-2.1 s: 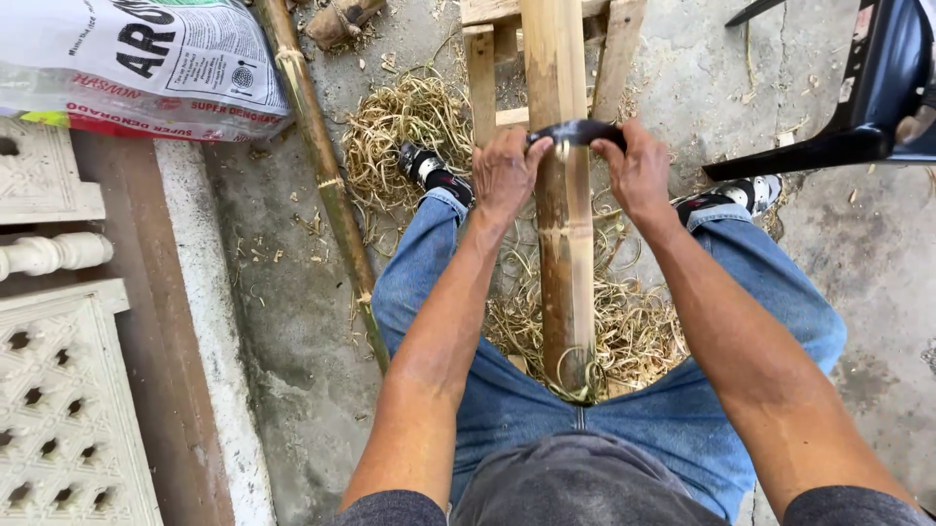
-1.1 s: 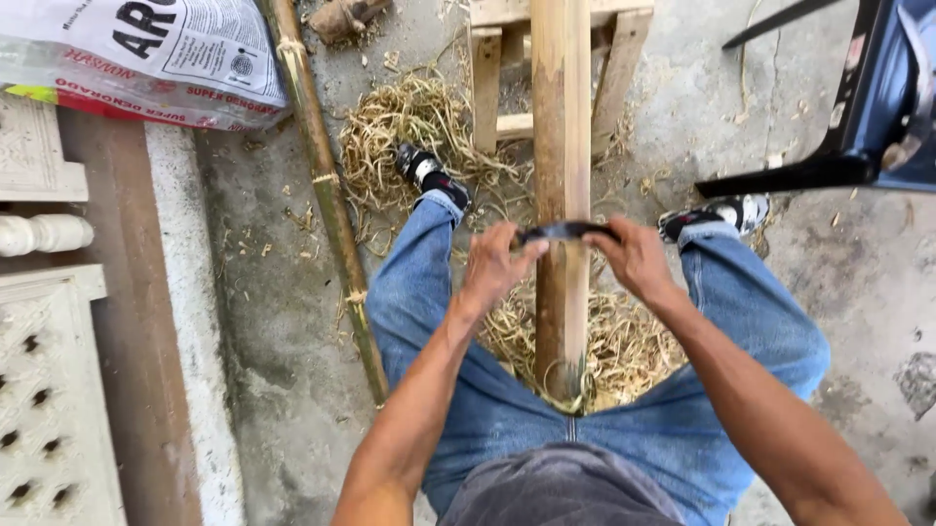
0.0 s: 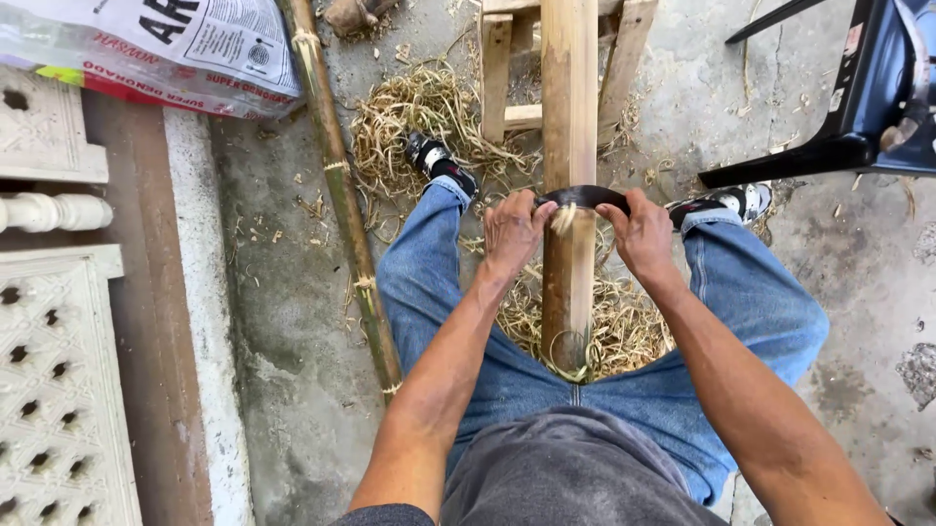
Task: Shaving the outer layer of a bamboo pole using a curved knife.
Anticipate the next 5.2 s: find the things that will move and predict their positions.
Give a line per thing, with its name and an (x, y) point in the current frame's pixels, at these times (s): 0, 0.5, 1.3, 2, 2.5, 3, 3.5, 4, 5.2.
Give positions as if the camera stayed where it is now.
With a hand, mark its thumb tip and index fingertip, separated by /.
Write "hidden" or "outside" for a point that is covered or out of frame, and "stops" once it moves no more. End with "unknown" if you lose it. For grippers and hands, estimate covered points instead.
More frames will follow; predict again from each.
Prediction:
curved knife: (579, 196) (559, 291) (564, 14) (580, 193) (558, 325) (579, 190) (570, 304) (590, 239) (575, 270)
left hand: (553, 201)/(533, 206) (537, 296)/(521, 299) (539, 27)/(520, 43) (549, 204)/(529, 208) (536, 328)/(518, 325) (552, 202)/(532, 205) (550, 309)/(529, 308) (567, 250)/(546, 251) (550, 278)/(532, 278)
right hand: (598, 203)/(622, 207) (588, 304)/(608, 312) (591, 15)/(611, 16) (597, 200)/(622, 204) (583, 329)/(600, 331) (600, 199)/(623, 199) (593, 315)/(599, 319) (612, 243)/(615, 245) (611, 276)/(622, 289)

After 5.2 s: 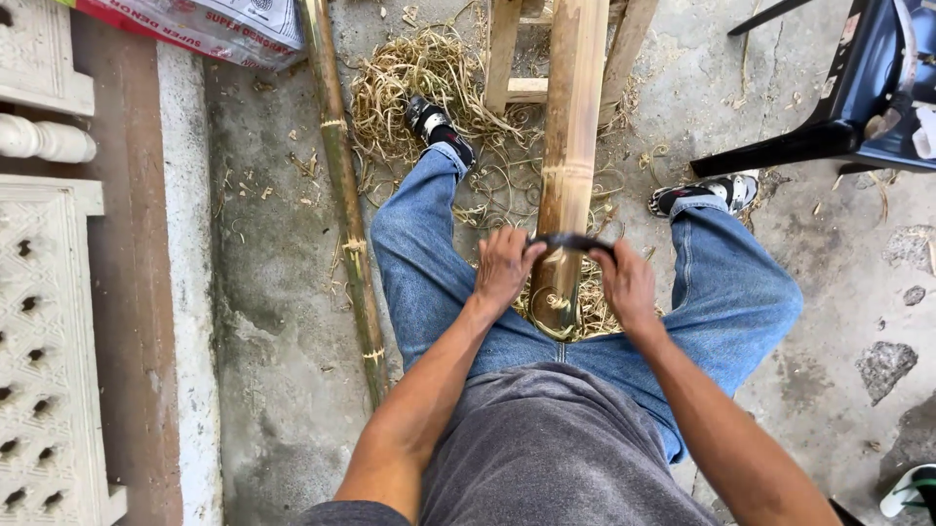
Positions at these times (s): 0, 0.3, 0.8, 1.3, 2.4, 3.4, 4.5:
curved knife: (565, 241) (560, 250) (569, 171) (552, 246) (567, 177) (573, 134) (438, 90)
left hand: (540, 245)/(522, 247) (541, 262)/(522, 262) (539, 178)/(524, 181) (525, 247)/(513, 246) (539, 182)/(526, 186) (545, 148)/(529, 155) (430, 158)/(449, 175)
right hand: (598, 249)/(607, 264) (593, 264)/(596, 271) (596, 184)/(611, 193) (585, 263)/(588, 270) (600, 191)/(613, 199) (606, 144)/(618, 148) (525, 213)/(580, 204)

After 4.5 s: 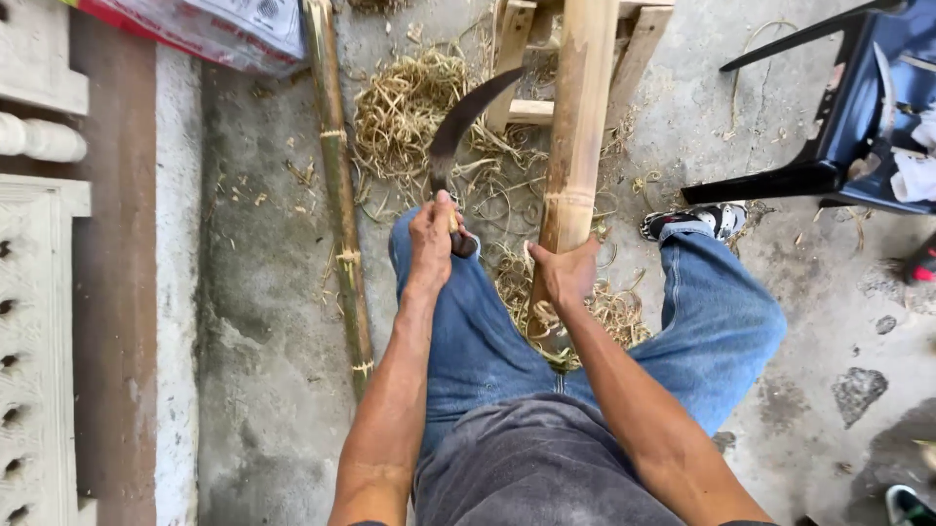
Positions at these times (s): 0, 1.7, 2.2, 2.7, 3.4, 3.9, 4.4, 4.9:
curved knife: (450, 131) (590, 31) outside (587, 94) (567, 262) (568, 166) (586, 21) (580, 127)
left hand: (439, 198)/(456, 215) (559, 43)/(539, 56) outside/(552, 5) (564, 99)/(542, 109) (547, 265)/(528, 272) (545, 174)/(525, 183) (563, 31)/(542, 35) (555, 137)/(536, 146)
right hand: (529, 253)/(583, 246) (613, 52)/(627, 53) (613, 8)/outside (599, 104)/(625, 112) (594, 273)/(601, 276) (591, 175)/(597, 181) (605, 31)/(621, 37) (598, 137)/(613, 144)

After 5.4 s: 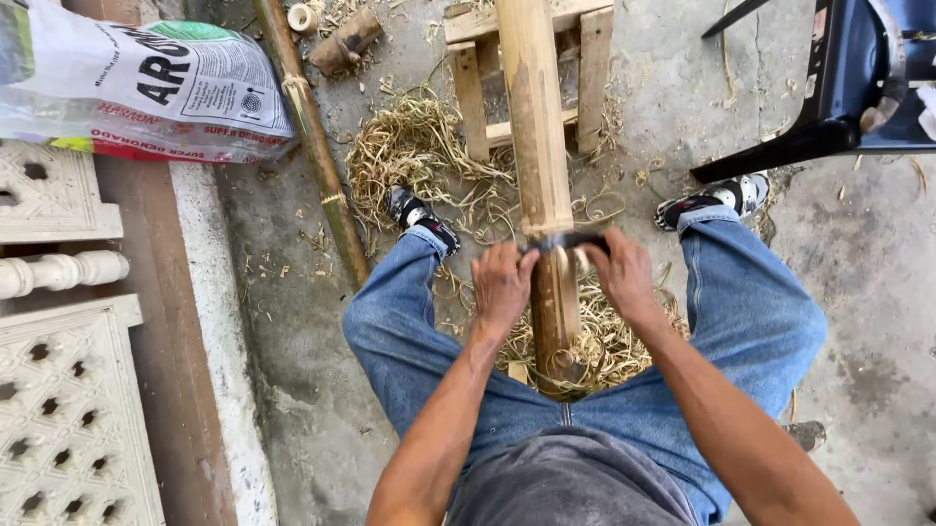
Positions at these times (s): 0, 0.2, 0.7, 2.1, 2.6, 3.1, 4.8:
curved knife: (563, 241) (560, 329) (540, 115) (555, 348) (537, 64) (540, 60) hidden
left hand: (535, 252)/(519, 260) (540, 334)/(524, 335) (516, 128)/(501, 139) (535, 338)/(517, 342) (512, 80)/(493, 96) (513, 69)/(493, 82) (494, 14)/(476, 24)
right hand: (587, 243)/(598, 249) (595, 336)/(605, 338) (566, 113)/(571, 116) (585, 345)/(596, 349) (565, 70)/(580, 76) (567, 68)/(577, 73) (572, 39)/(572, 34)

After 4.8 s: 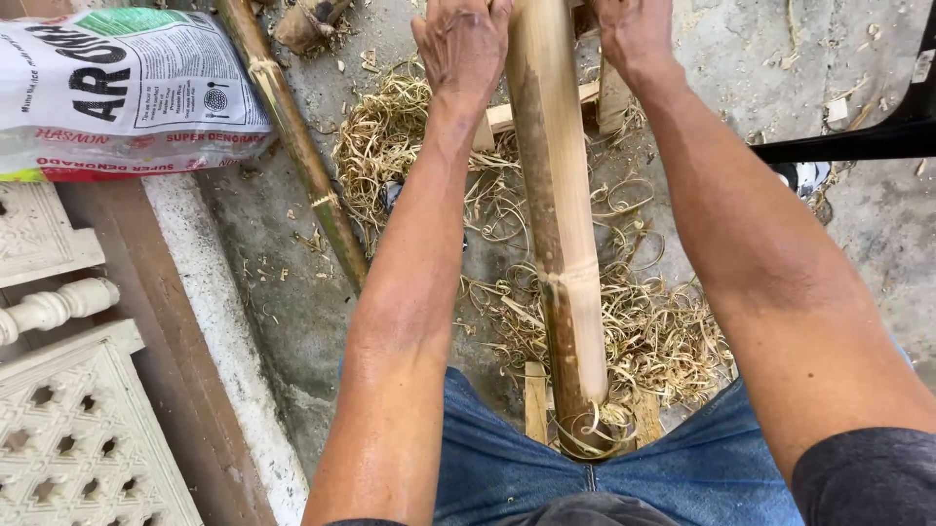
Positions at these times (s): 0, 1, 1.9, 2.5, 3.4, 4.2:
curved knife: hidden (610, 397) (580, 290) (558, 212) (568, 332) (585, 401)
left hand: outside/(487, 3) (585, 415)/(561, 408) (499, 4)/(497, 4) (529, 226)/(515, 229) (538, 354)/(522, 348) (556, 412)/(536, 402)
right hand: (614, 2)/outside (635, 399)/(655, 396) unknown

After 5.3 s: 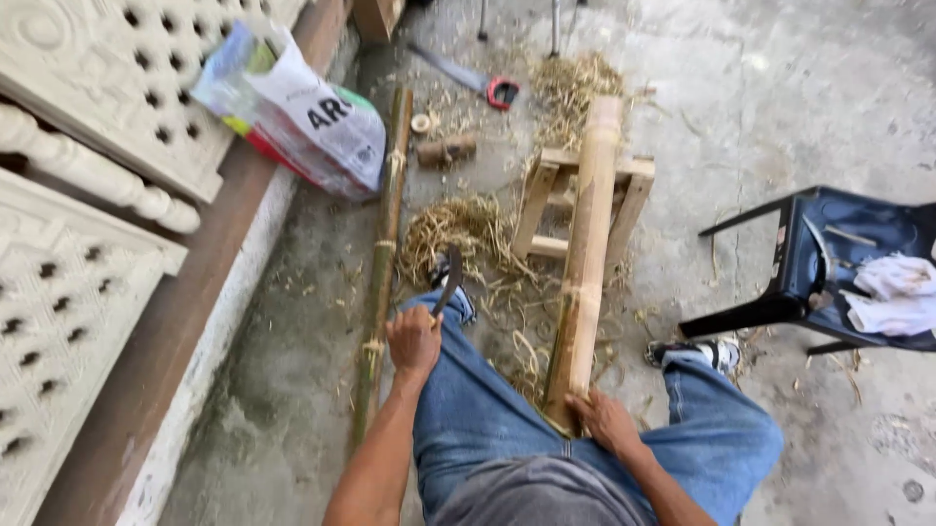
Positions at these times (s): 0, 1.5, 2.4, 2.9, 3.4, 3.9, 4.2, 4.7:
curved knife: (450, 281) (442, 288) (453, 284) (440, 292) (408, 311) (476, 243) (523, 253) (579, 243)
thick, partly shaved bamboo pole: (586, 251) (575, 257) (571, 263) (570, 262) (576, 262) (572, 268) (577, 279) (576, 268)
left hand: (441, 317)/(426, 321) (436, 322)/(419, 326) (444, 318)/(425, 324) (435, 323)/(415, 330) (423, 321)/(402, 331) (470, 283)/(461, 292) (506, 272)/(495, 281) (561, 243)/(544, 255)
right hand: (576, 404)/(576, 404) (539, 371)/(580, 367) (533, 366)/(579, 374) (538, 366)/(575, 368) (537, 359)/(579, 361) (538, 367)/(580, 368) (558, 372)/(586, 378) (603, 245)/(610, 243)

